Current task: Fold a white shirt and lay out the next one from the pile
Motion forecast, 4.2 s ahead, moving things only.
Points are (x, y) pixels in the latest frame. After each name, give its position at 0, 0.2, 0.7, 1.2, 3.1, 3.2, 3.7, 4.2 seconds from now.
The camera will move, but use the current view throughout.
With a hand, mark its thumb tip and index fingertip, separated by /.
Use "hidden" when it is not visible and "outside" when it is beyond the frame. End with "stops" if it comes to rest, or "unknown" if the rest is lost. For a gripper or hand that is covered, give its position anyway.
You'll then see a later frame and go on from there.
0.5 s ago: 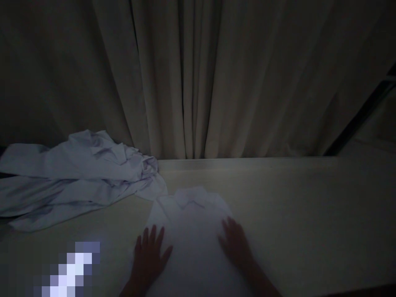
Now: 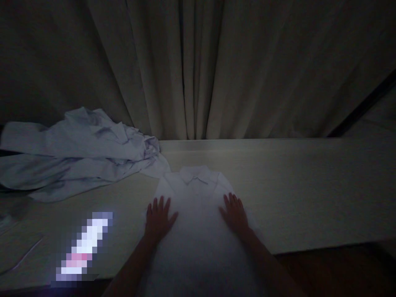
white collared shirt: (198, 243) (199, 247) (202, 255) (198, 241) outside outside (203, 285) (202, 287)
left hand: (176, 212)/(169, 198) (176, 212)/(169, 198) (176, 214)/(169, 200) (175, 193)/(168, 182) outside outside outside outside
right hand: (220, 207)/(225, 196) (220, 207)/(225, 195) (222, 210)/(226, 198) (214, 190)/(219, 180) outside outside outside outside

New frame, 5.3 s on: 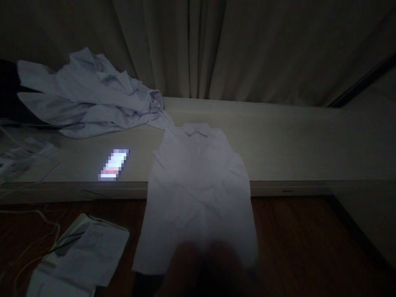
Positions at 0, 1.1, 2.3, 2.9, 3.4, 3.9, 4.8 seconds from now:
left hand: (202, 261)/(199, 254) (200, 260)/(200, 250) (201, 227)/(201, 232) (201, 226)/(201, 222) (201, 224)/(202, 225) (173, 219)/(173, 214) (213, 219)/(212, 222)
right hand: (204, 255)/(202, 255) (207, 250)/(207, 252) (209, 253)/(205, 252) (207, 254)/(205, 252) (203, 253)/(204, 247) (211, 254)/(209, 242) (226, 217)/(223, 220)

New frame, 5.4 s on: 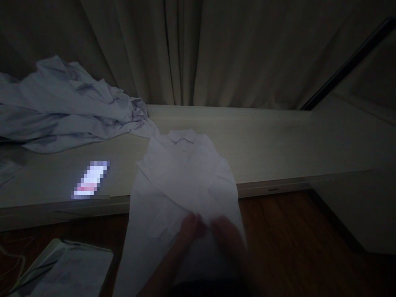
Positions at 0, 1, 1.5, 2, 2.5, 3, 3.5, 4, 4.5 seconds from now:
left hand: (208, 222)/(202, 223) (211, 230)/(210, 232) (209, 220)/(211, 229) (208, 222)/(209, 228) (208, 224)/(208, 230) (210, 229)/(211, 228) (211, 228)/(209, 231) (209, 218)/(210, 229) (207, 216)/(207, 226)
right hand: (215, 226)/(213, 230) (217, 222)/(217, 230) (214, 223)/(213, 224) (213, 223)/(212, 225) (213, 225)/(211, 227) (219, 225)/(217, 218) (216, 224)/(219, 231) (215, 224)/(215, 229) (215, 225)/(215, 233)

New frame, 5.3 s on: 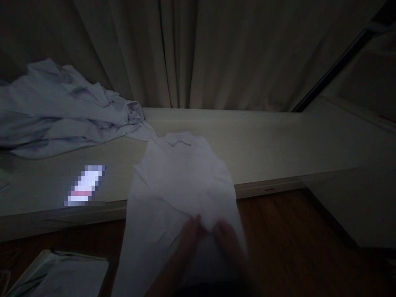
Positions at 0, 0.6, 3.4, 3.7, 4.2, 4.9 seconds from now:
white collared shirt: (181, 209) (182, 209) (180, 200) (181, 202) (182, 204) (186, 209)
right hand: (215, 227)/(215, 233) (214, 228)/(212, 231) (210, 219)/(213, 219) (222, 218)/(221, 217) unknown

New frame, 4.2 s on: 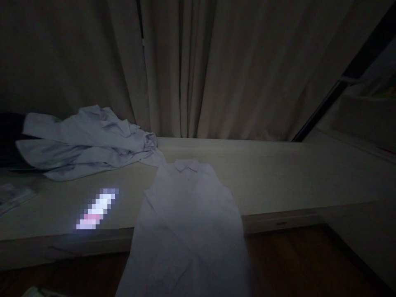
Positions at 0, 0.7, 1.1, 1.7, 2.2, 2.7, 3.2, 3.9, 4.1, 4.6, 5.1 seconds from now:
white collared shirt: (188, 236) (192, 242) (192, 239) (191, 240) (192, 240) (193, 240) (191, 239) (190, 237) (190, 236) (192, 228) (191, 217)

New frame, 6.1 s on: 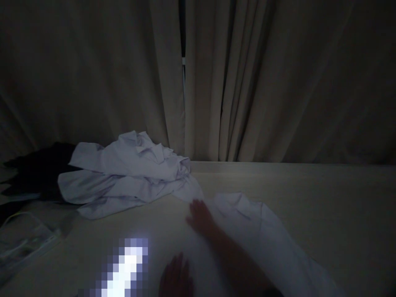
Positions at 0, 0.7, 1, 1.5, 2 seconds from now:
left hand: (186, 279)/(193, 259) (189, 235)/(190, 224) (200, 203)/(196, 206) (196, 201)/(192, 205) (204, 213)/(198, 205)
right hand: (186, 219)/(190, 205) (212, 211)/(208, 205) (213, 218)/(210, 210) (213, 219)/(210, 211) (236, 210)/(233, 202)

